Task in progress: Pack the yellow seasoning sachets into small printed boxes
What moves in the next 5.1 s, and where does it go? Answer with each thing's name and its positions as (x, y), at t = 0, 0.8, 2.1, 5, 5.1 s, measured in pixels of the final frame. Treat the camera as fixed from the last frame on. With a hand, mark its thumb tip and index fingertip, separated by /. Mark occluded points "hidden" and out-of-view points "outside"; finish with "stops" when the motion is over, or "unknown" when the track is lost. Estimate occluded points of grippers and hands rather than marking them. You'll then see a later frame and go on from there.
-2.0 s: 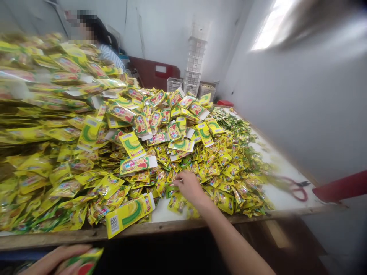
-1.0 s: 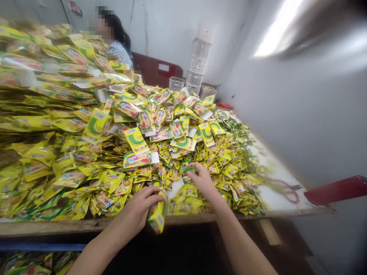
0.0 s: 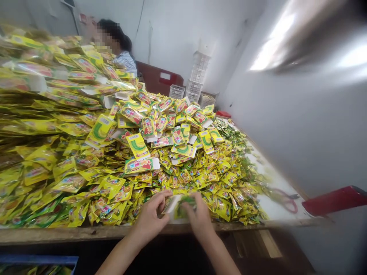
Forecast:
yellow printed box: (169, 205) (178, 209) (167, 210) hidden hidden
bunch of green and yellow sachets: (185, 205) (182, 197) hidden hidden hidden
left hand: (165, 212)/(164, 212) (179, 204)/(179, 194) (166, 205)/(172, 199) unknown
right hand: (187, 203)/(189, 200) (188, 197)/(184, 192) (179, 205)/(178, 203) (196, 169)/(198, 164) (184, 178)/(187, 172)

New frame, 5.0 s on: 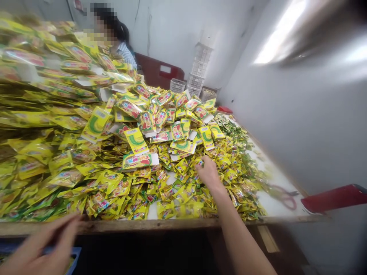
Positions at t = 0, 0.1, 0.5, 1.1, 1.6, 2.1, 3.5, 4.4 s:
yellow printed box: (139, 160) (139, 160) (139, 160) (139, 160) (139, 160) (139, 160) (180, 191) (174, 201)
bunch of yellow sachets: hidden hidden hidden (168, 185) (178, 179) (183, 185) (186, 183) hidden
right hand: (195, 165)/(197, 160) (183, 174)/(186, 168) (177, 188)/(177, 181) (172, 189)/(171, 183) (180, 182)/(179, 179) (184, 184)/(183, 185) (189, 187)/(188, 189) (179, 198)/(176, 199)

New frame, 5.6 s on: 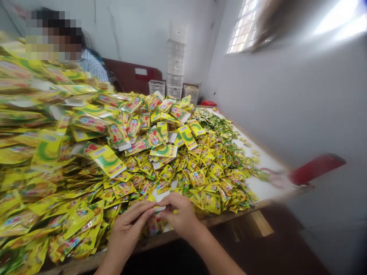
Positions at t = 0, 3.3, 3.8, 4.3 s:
yellow printed box: (157, 218) (138, 217) hidden hidden
left hand: (153, 212)/(156, 205) (144, 218)/(133, 203) unknown
right hand: (154, 215)/(157, 207) (154, 198)/(138, 171) (176, 187)/(172, 189) (173, 196)/(167, 193)

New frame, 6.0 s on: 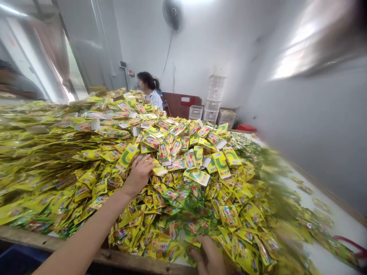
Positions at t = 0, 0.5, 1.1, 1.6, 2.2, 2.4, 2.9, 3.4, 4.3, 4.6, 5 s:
yellow printed box: (157, 167) (190, 240) (188, 241) (189, 246) (192, 241) (191, 243) (192, 246) (194, 245) (194, 242) (191, 241) (197, 242)
bunch of green and yellow sachets: (193, 243) (198, 226) hidden hidden hidden hidden hidden hidden hidden hidden hidden
left hand: (153, 171)/(159, 166) (191, 239)/(193, 234) (192, 246)/(195, 235) (188, 239)/(194, 233) (189, 229)/(191, 223) (190, 233)/(193, 225) (189, 234)/(193, 225) (188, 240)/(194, 229) (189, 238)/(194, 230) (189, 236)/(192, 228) (197, 238)/(199, 228)
right hand: (197, 246)/(196, 243) (202, 227)/(195, 222) (197, 234)/(191, 233) (195, 242)/(194, 240) (193, 230)/(193, 228) (196, 229)/(194, 229) (196, 229)/(194, 233) (196, 233)/(195, 236) (201, 242)/(199, 233) (200, 240)/(196, 235) (206, 239)/(201, 238)

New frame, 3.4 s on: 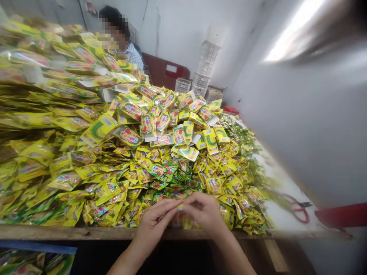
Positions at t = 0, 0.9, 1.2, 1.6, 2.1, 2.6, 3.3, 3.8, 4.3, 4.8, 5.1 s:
yellow printed box: (180, 215) (180, 212) (177, 211) (183, 212) (130, 224) hidden hidden hidden hidden hidden hidden
yellow printed box: (100, 129) (100, 129) (100, 129) (100, 129) (100, 129) (100, 129) (100, 129) (155, 195) (161, 210) (179, 211) (179, 213)
bunch of green and yellow sachets: hidden hidden hidden hidden hidden (155, 166) (125, 180) (156, 194) (188, 209) (183, 204) hidden
left hand: (175, 211)/(181, 202) (176, 210)/(180, 202) (176, 208)/(179, 201) (184, 209)/(186, 200) (123, 222)/(119, 209) (48, 224)/(45, 212) (90, 156)/(80, 145) (146, 229)/(143, 208) (171, 221)/(168, 209) (186, 212)/(183, 213) (185, 217)/(185, 212)
right hand: (183, 205)/(182, 208) (188, 212)/(186, 205) (186, 211)/(183, 207) (193, 209)/(188, 209) (170, 178)/(169, 175) (147, 170)/(148, 167) (122, 182)/(127, 174) (162, 216)/(160, 206) (182, 213)/(185, 201) (198, 212)/(189, 211) (188, 216)/(185, 214)

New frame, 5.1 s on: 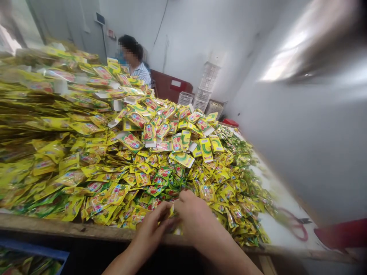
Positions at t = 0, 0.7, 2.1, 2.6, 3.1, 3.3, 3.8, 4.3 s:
yellow printed box: (182, 159) (182, 159) (182, 159) (182, 159) (182, 159) (182, 159) (183, 159) (175, 178)
bunch of green and yellow sachets: hidden hidden hidden hidden (155, 203) (153, 207) (178, 203) (207, 198)
left hand: (176, 220)/(177, 215) (170, 210)/(175, 206) (174, 222)/(179, 216) unknown
right hand: (179, 217)/(176, 215) (185, 209)/(181, 206) (183, 221)/(177, 216) (207, 193)/(206, 191) (156, 205)/(155, 201) (158, 206)/(155, 202) (167, 220)/(164, 213) (203, 195)/(200, 196)

